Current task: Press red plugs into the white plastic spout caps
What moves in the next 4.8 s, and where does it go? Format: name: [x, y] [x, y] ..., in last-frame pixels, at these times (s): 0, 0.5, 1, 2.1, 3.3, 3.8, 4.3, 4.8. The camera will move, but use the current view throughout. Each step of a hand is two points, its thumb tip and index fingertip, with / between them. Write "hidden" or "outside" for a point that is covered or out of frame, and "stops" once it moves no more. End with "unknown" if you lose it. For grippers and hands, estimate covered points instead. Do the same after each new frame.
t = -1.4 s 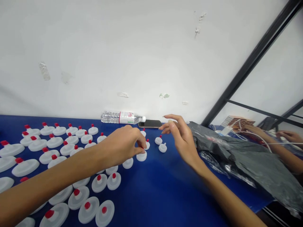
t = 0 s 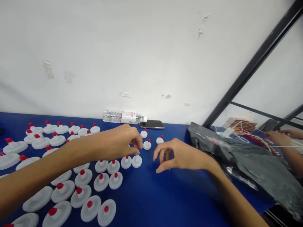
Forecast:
white plastic spout cap: [137, 161] [137, 161] [137, 161] [137, 161] [137, 161] [137, 161] [137, 161] [137, 169]
small red plug: hidden hidden hidden [154, 139] [140, 156] [139, 158] [139, 159] hidden
left hand: [140, 152]/[140, 153] [139, 151]/[138, 153] [139, 148]/[139, 151] [150, 142]/[151, 145] [137, 157]/[141, 161] [137, 159]/[140, 163] [139, 161]/[140, 164] [138, 163]/[140, 169]
right hand: [156, 170]/[157, 163] [153, 172]/[153, 170] [149, 163]/[145, 162] [155, 137]/[154, 135] [149, 144]/[148, 144] [148, 144]/[147, 144] [138, 176]/[139, 163] [134, 178]/[138, 168]

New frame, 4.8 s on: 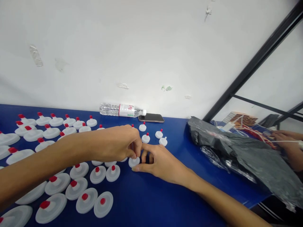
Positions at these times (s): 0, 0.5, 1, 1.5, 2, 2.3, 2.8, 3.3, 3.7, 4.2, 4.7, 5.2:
white plastic spout cap: [163, 142] [163, 142] [163, 142] [163, 142] [163, 142] [163, 142] [161, 141] [161, 144] [157, 144] [149, 142] [152, 136] [148, 146]
small red plug: hidden hidden hidden hidden [114, 131] [113, 131] [116, 117] [134, 123] [142, 132] [150, 135] [157, 128] [152, 135]
left hand: [135, 156]/[137, 162] [130, 155]/[132, 161] [135, 154]/[135, 158] [135, 149]/[139, 148] [113, 125]/[113, 127] [112, 130]/[111, 132] [113, 120]/[113, 119] [133, 127]/[134, 126] [143, 135]/[142, 135] [150, 137]/[153, 138] [154, 145]/[158, 128] [148, 152]/[150, 139]
right hand: [131, 171]/[135, 161] [131, 170]/[136, 162] [130, 168]/[138, 161] [132, 172]/[136, 154] [160, 125]/[164, 135] [160, 136]/[163, 139] [161, 138]/[164, 137] [160, 150]/[161, 142] [156, 148]/[156, 136] [148, 148]/[147, 121] [152, 139]/[154, 118] [150, 147]/[148, 124]

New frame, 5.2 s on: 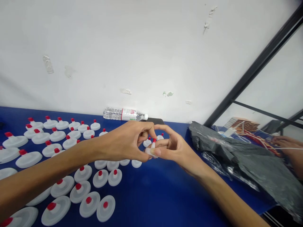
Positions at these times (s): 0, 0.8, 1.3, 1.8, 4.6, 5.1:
white plastic spout cap: [151, 151] [153, 144] [153, 143] [147, 157] hidden hidden
small red plug: [154, 140] [153, 138] [152, 137] [149, 151] hidden hidden
left hand: [150, 157]/[152, 143] [157, 136]/[153, 140] [154, 132]/[154, 135] [149, 116]/[148, 124] outside [114, 150]/[118, 147]
right hand: [153, 152]/[151, 129] [150, 149]/[154, 126] [150, 149]/[151, 131] [145, 164]/[146, 149] [127, 148]/[121, 134] [122, 150]/[119, 143]

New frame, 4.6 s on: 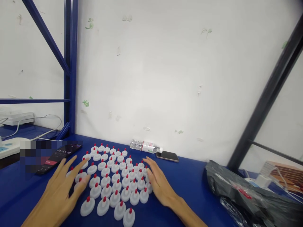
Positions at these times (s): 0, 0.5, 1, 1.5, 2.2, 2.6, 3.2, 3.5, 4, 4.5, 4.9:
white plastic spout cap: hidden [142, 198] [155, 191] stops
white plastic spout cap: hidden hidden [159, 187] [163, 185] [167, 184] stops
left hand: [84, 177]/[87, 161] [138, 173]/[140, 172] [145, 165]/[142, 175] [146, 164]/[139, 174] [147, 162]/[139, 171] [149, 163]/[142, 171] [149, 163]/[144, 171] [149, 163]/[144, 171] [145, 159]/[145, 169] stops
right hand: [148, 171]/[144, 161] [144, 174]/[141, 168] [153, 161]/[154, 167] [163, 153]/[162, 156] unknown

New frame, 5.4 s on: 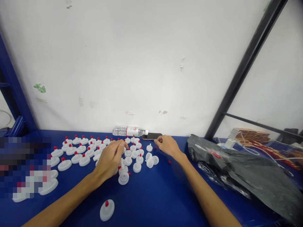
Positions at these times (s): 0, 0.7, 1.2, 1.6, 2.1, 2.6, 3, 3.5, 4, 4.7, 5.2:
left hand: [123, 142]/[127, 151] [128, 149]/[132, 149] [129, 152]/[130, 153] [129, 148]/[130, 151] [124, 145]/[127, 144] [124, 149]/[125, 151] [125, 147]/[126, 148] [125, 146]/[128, 144] stops
right hand: [154, 138]/[156, 142] [140, 151]/[137, 153] [138, 152]/[138, 151] [141, 151]/[138, 149] [140, 154]/[137, 152] [141, 156]/[139, 152] [141, 155]/[139, 152] [142, 159]/[138, 153] [141, 151]/[139, 149] [144, 151]/[146, 151] [142, 145]/[145, 151]

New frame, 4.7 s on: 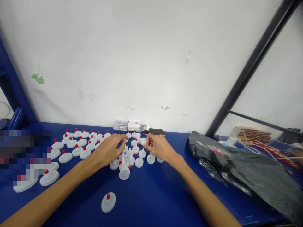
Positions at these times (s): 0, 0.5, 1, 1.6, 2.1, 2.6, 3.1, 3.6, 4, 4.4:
left hand: [127, 140]/[129, 140] [127, 140]/[129, 141] [127, 141]/[129, 140] [132, 132]/[131, 127] [133, 135]/[132, 132] [134, 134]/[133, 131] [135, 135]/[134, 132] [135, 138]/[134, 135] stops
right hand: [145, 146]/[147, 146] [143, 140]/[146, 146] [147, 141]/[145, 146] [149, 136]/[146, 136] [137, 137]/[135, 139] [138, 137]/[139, 140] [140, 142]/[139, 144] [142, 142]/[139, 143] [142, 140]/[140, 145] [138, 140]/[137, 142]

